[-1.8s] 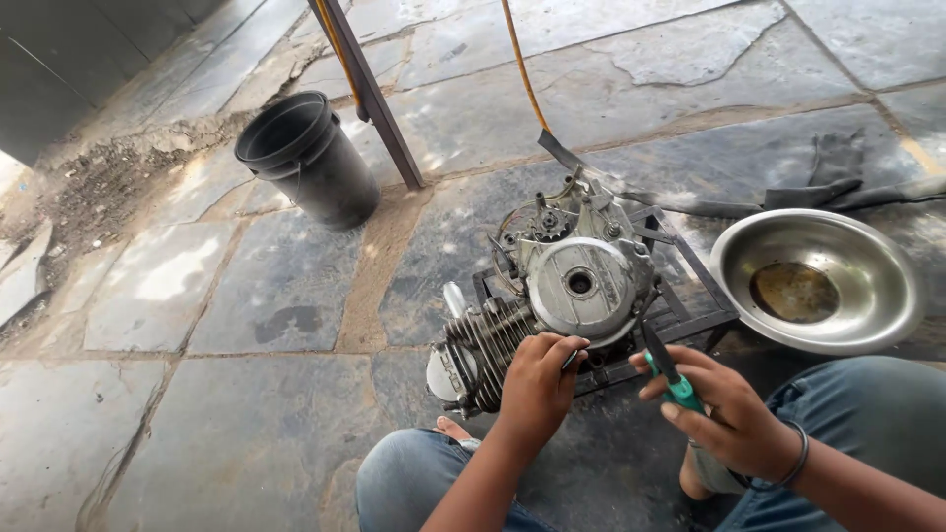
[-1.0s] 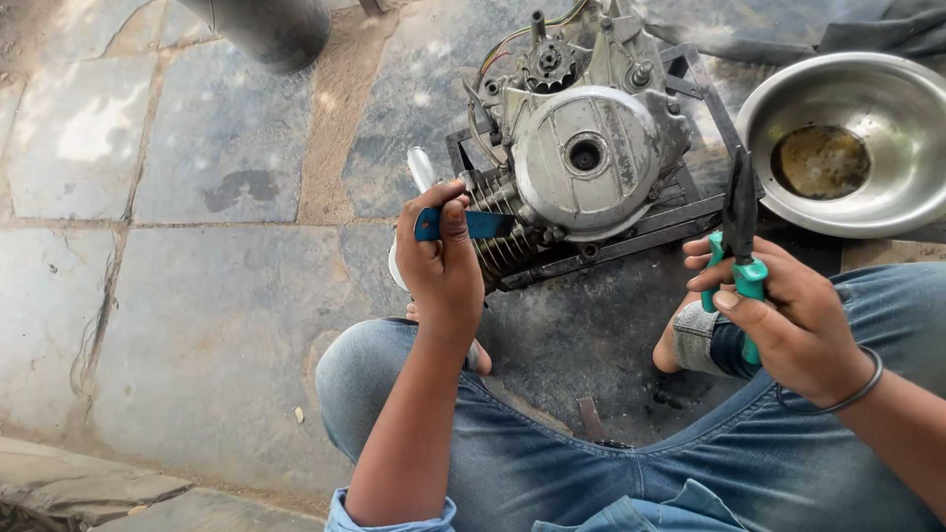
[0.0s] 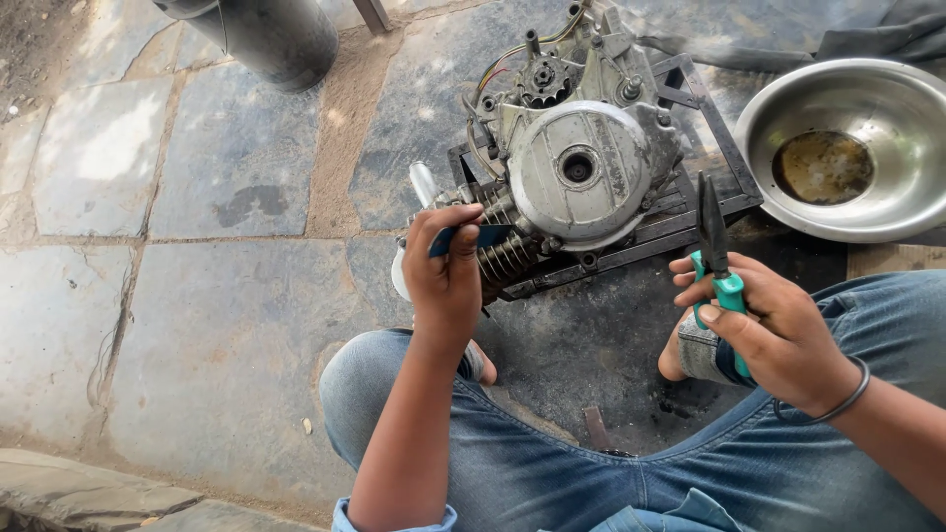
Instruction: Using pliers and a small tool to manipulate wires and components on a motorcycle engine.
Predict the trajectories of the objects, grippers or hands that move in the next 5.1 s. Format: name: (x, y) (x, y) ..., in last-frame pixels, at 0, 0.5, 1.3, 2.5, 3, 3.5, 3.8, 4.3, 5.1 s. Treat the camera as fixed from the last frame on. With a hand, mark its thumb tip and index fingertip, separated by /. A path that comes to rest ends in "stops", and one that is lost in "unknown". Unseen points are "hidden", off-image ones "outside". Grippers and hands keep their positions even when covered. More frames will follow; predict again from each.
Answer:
green-handled long-nose pliers: (720, 275) (715, 282) (596, 174) (487, 238) (491, 184) (463, 232) (509, 237) (514, 219) (937, 223)
left hand: (479, 225)/(478, 210) (465, 222)/(464, 216) (455, 207)/(480, 208) (493, 225)/(509, 227) (498, 227)/(510, 225) (490, 233)/(508, 227) (495, 228)/(512, 229) (499, 233)/(515, 234) (476, 215)/(488, 217)
right hand: (708, 316)/(686, 304) (706, 318)/(684, 305) (601, 236)/(608, 229) (506, 295)/(529, 244) (515, 233)/(560, 222) (506, 272)/(505, 219) (562, 277)/(552, 235) (535, 294)/(546, 232) (842, 264)/(863, 256)

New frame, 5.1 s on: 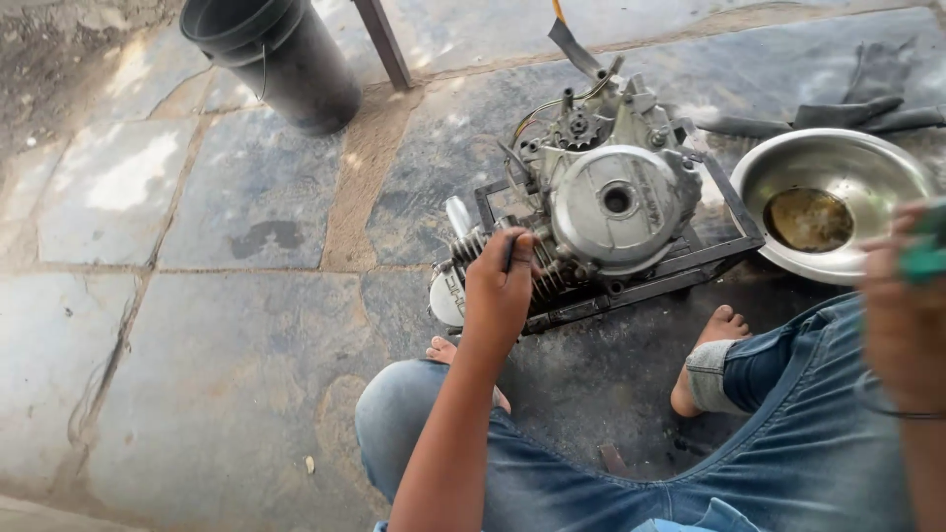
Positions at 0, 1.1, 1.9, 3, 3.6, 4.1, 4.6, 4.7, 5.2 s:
green-handled long-nose pliers: (924, 248) (792, 257) (756, 257) (676, 299) (680, 298) (681, 298) (675, 298) (670, 294) (697, 306)
flat blue blade tool: (511, 253) (552, 258) (563, 261) (490, 222) (500, 238) (498, 247) (487, 237) (500, 243) (517, 245)
left hand: (533, 236)/(539, 239) (560, 259)/(545, 270) (572, 265)/(552, 269) (441, 193)/(467, 195) (500, 226)/(523, 228) (515, 237)/(540, 236) (489, 235)/(522, 237) (505, 239)/(535, 240) (541, 220)/(533, 256)
right hand: (851, 282)/(866, 277) (774, 279)/(766, 273) (739, 276)/(731, 272) (665, 336)/(660, 326) (667, 329)/(661, 319) (667, 328)/(661, 316) (663, 329)/(658, 321) (660, 324)/(653, 320) (669, 323)/(673, 303)

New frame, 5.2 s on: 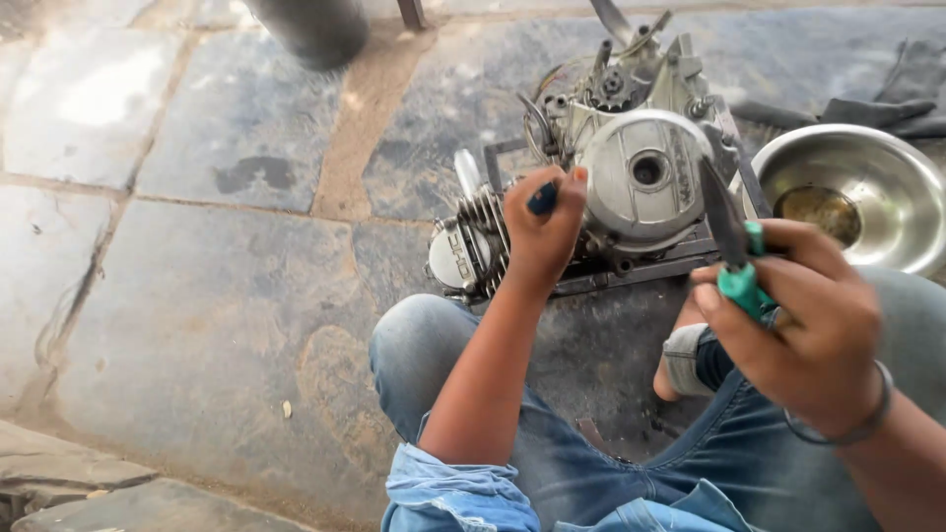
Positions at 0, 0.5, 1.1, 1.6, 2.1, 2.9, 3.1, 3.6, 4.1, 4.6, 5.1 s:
green-handled long-nose pliers: (738, 267) (705, 284) (707, 227) (691, 242) (593, 247) (609, 251) (584, 252) (648, 263) (781, 240) (681, 285) (597, 282)
flat blue blade tool: (544, 198) (539, 201) (506, 209) (527, 214) (531, 223) (538, 237) (540, 240) (523, 230) (506, 221) (527, 222) (487, 229)
left hand: (573, 172)/(559, 211) (576, 169)/(560, 184) (543, 181)/(553, 199) (564, 181)/(557, 220) (596, 194)/(571, 228) (581, 191)/(566, 222) (582, 205)/(574, 224) (591, 206)/(574, 221) (535, 191)/(538, 220) (545, 201)/(528, 241) (507, 205)/(497, 240)
right hand: (706, 284)/(711, 264) (633, 309)/(684, 259) (670, 270)/(703, 255) (667, 290)/(695, 266) (607, 289)/(633, 258) (613, 297)/(630, 258) (590, 295)/(613, 260) (631, 312)/(667, 292) (741, 262)/(763, 265) (703, 352)/(674, 310) (610, 332)/(588, 300)

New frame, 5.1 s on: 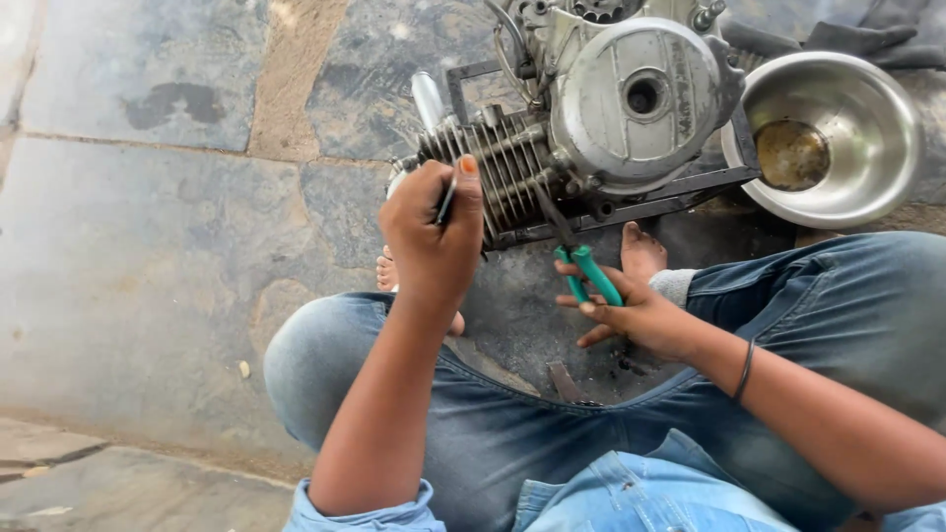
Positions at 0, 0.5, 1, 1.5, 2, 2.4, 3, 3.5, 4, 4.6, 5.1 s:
green-handled long-nose pliers: (573, 254) (570, 234) (570, 235) (573, 217) (561, 216) (563, 214) (571, 221) (581, 228) (573, 248) (574, 222) (574, 215)
flat blue blade tool: (445, 202) (471, 210) (511, 200) (542, 243) (508, 272) stops
left hand: (471, 170)/(460, 211) (470, 176)/(452, 213) (541, 193)/(524, 207) (570, 231)/(565, 238) (564, 245)/(545, 233) (554, 219)/(557, 215) (581, 224)/(571, 224) (587, 254)/(581, 245) (576, 264)/(576, 246) (570, 238)/(564, 236) (569, 229)/(565, 232)
right hand: (586, 311)/(563, 273) (598, 283)/(576, 248) (596, 277)/(576, 241) (598, 250)/(586, 222) (603, 242)/(587, 215) (596, 238)/(579, 211) (599, 251)/(585, 230) (606, 266)/(581, 247) (593, 312)/(578, 298) (605, 274)/(580, 259) (601, 256)/(584, 258)

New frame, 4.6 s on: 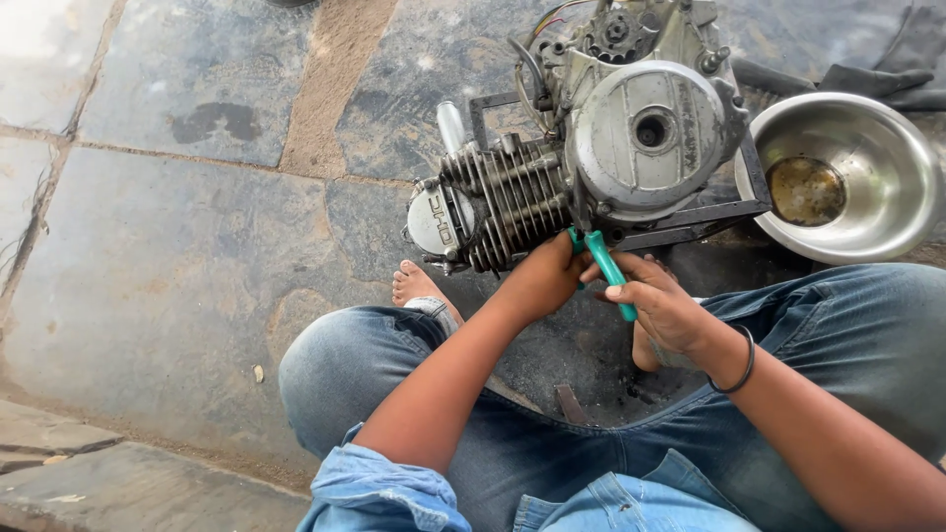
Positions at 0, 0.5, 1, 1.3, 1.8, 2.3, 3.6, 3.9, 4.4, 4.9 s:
left hand: (583, 256)/(578, 254) (584, 247)/(580, 249) (577, 245)/(582, 225) (601, 235)/(591, 235) (612, 232)/(589, 253) (617, 228)/(593, 256) (624, 239)/(599, 267) (609, 249)/(595, 253) (624, 262)/(598, 258) (616, 255)/(591, 256)
right hand: (616, 292)/(592, 277) (613, 275)/(597, 276) (600, 281)/(591, 258) (592, 296)/(594, 266) (608, 293)/(607, 238) (619, 284)/(605, 244) (621, 296)/(615, 254) (598, 303)/(603, 257) (602, 320)/(598, 268) (598, 317)/(587, 267)

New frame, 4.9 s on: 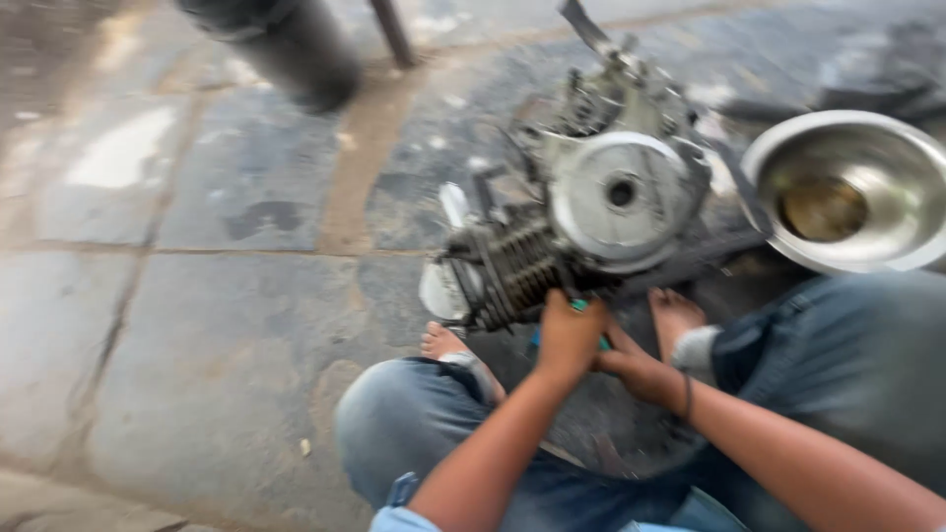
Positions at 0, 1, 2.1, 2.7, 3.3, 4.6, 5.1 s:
green-handled long-nose pliers: (578, 304) (588, 294) stops
left hand: (598, 303)/(579, 304) (614, 307)/(589, 290) (591, 300)/(601, 310) (562, 287)/(592, 294) (572, 303)/(596, 305) (627, 287)/(611, 293) (617, 289)/(604, 289)
right hand: (596, 360)/(585, 313) (601, 345)/(587, 292) (596, 329)/(587, 318) (593, 341)/(592, 317) (605, 323)/(598, 307) stops

